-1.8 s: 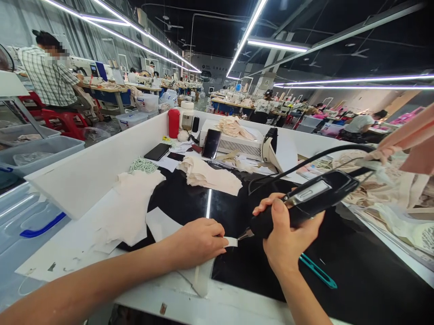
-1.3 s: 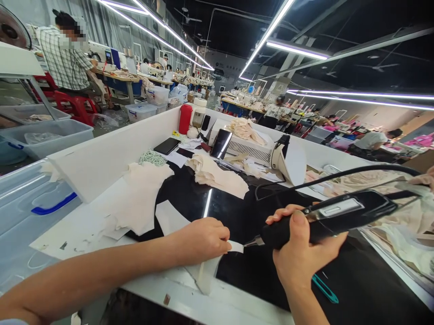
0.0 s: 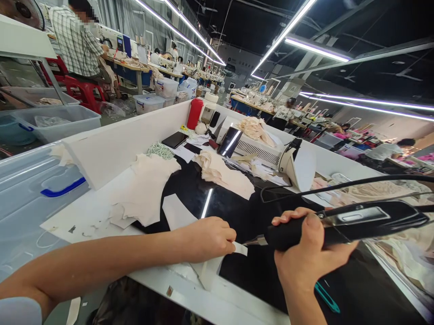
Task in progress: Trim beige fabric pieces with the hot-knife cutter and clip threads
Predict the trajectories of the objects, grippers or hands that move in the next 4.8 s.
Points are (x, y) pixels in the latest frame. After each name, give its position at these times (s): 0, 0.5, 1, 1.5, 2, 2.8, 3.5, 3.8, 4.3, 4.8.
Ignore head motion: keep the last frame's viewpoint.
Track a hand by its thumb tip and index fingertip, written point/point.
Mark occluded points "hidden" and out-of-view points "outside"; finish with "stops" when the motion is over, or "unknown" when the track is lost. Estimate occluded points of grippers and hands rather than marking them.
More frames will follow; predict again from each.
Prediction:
black hot-knife cutter: (342, 224) (344, 229) (334, 229) (347, 235) (352, 244) (369, 266) (329, 227) (317, 219) (330, 234) (331, 233)
beige fabric piece: (201, 244) (200, 243) (198, 243) (199, 243) (199, 239) (196, 234) (196, 234) (197, 234) (201, 237) (201, 239)
left hand: (227, 244)/(224, 250) (228, 244)/(223, 250) (232, 247)/(223, 250) (230, 245)/(223, 250) (215, 242)/(224, 253) (220, 281)/(228, 257) (222, 284)/(230, 256) (224, 283)/(230, 257) (218, 284)/(223, 259) (209, 285)/(221, 262)
right hand: (304, 209)/(335, 216) (307, 214)/(335, 216) (299, 216)/(327, 217) (306, 218)/(336, 222) (307, 226)/(340, 230) (309, 243)/(340, 257) (288, 213)/(306, 221) (279, 208)/(296, 217) (280, 220)/(307, 232) (283, 220)/(305, 228)

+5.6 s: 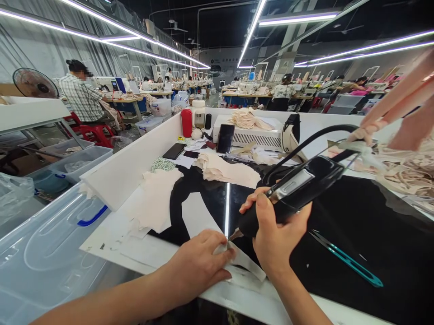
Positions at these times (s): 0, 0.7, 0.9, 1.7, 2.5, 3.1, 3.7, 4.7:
black hot-knife cutter: (292, 193) (355, 207) (356, 217) (329, 212) (328, 212) (327, 212) (329, 206) (298, 192)
left hand: (229, 279)/(235, 253) (212, 235)/(220, 231) (214, 238)/(220, 232) (213, 238)/(207, 243) (234, 257)/(238, 253) (231, 260)/(236, 254) (227, 264)/(235, 253) (227, 269)/(237, 254)
right hand: (256, 192)/(278, 195) (301, 205)/(325, 198) (302, 213)/(325, 202) (282, 211)/(306, 205) (281, 211)/(305, 205) (280, 211)/(303, 206) (279, 203)/(302, 198) (262, 192)/(282, 190)

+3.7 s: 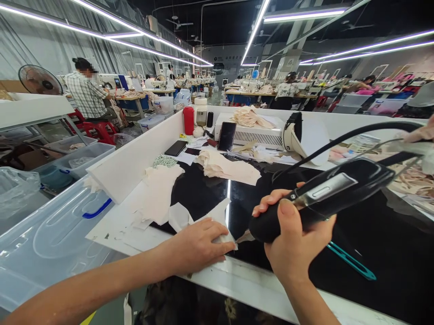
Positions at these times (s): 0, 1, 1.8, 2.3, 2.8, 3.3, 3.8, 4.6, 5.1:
black hot-knife cutter: (322, 198) (296, 187) (312, 199) (315, 198) (301, 191) (301, 192) (301, 193) (301, 191) (289, 186)
beige fabric piece: (207, 223) (206, 223) (210, 236) (211, 235) (210, 236) (212, 247) (212, 253) stops
left hand: (225, 256)/(234, 246) (225, 260)/(235, 247) (225, 253)/(228, 241) (222, 259)/(230, 245) (222, 261)/(230, 246) (227, 284)/(235, 251) (223, 238)/(228, 233) (216, 247)/(224, 239) (216, 248)/(226, 238)
right hand: (275, 196)/(298, 192) (260, 185)/(279, 184) (266, 198)/(291, 191) (267, 196)/(292, 188) (260, 189)/(285, 184) (259, 191)/(283, 184) (259, 192)/(282, 187) (260, 189)/(281, 188) (253, 184)/(273, 183)

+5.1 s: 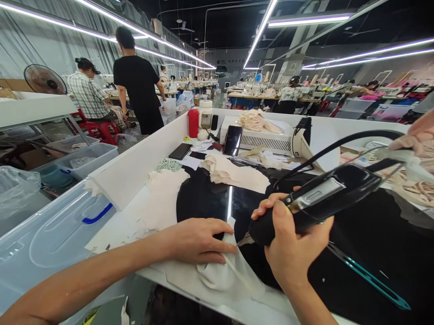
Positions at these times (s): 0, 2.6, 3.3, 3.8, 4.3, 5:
black hot-knife cutter: (313, 201) hidden hidden (373, 180) hidden hidden
beige fabric piece: (223, 267) hidden (249, 235) (230, 231) (241, 167) (239, 176)

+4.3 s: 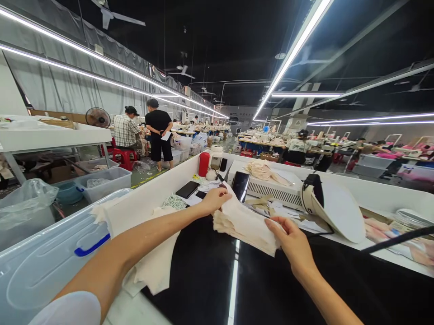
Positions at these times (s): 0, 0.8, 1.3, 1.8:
beige fabric piece: (246, 221) (243, 231) stops
beige fabric piece: (156, 255) (156, 255) (153, 253) (141, 278)
left hand: (233, 196)/(230, 201) (206, 204)/(204, 201) (177, 222)/(176, 216) (193, 245)/(193, 246)
right hand: (266, 219)/(268, 222) (259, 238)/(256, 233) (225, 287)/(221, 287) (216, 281)/(223, 250)

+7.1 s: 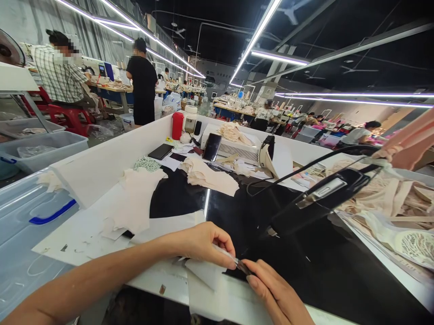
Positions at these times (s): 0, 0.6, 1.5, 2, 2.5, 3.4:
left hand: (237, 271)/(232, 264) (234, 267)/(231, 263) (232, 268)/(230, 265) (232, 266)/(231, 264) (231, 264)/(230, 263) (232, 268)/(230, 266)

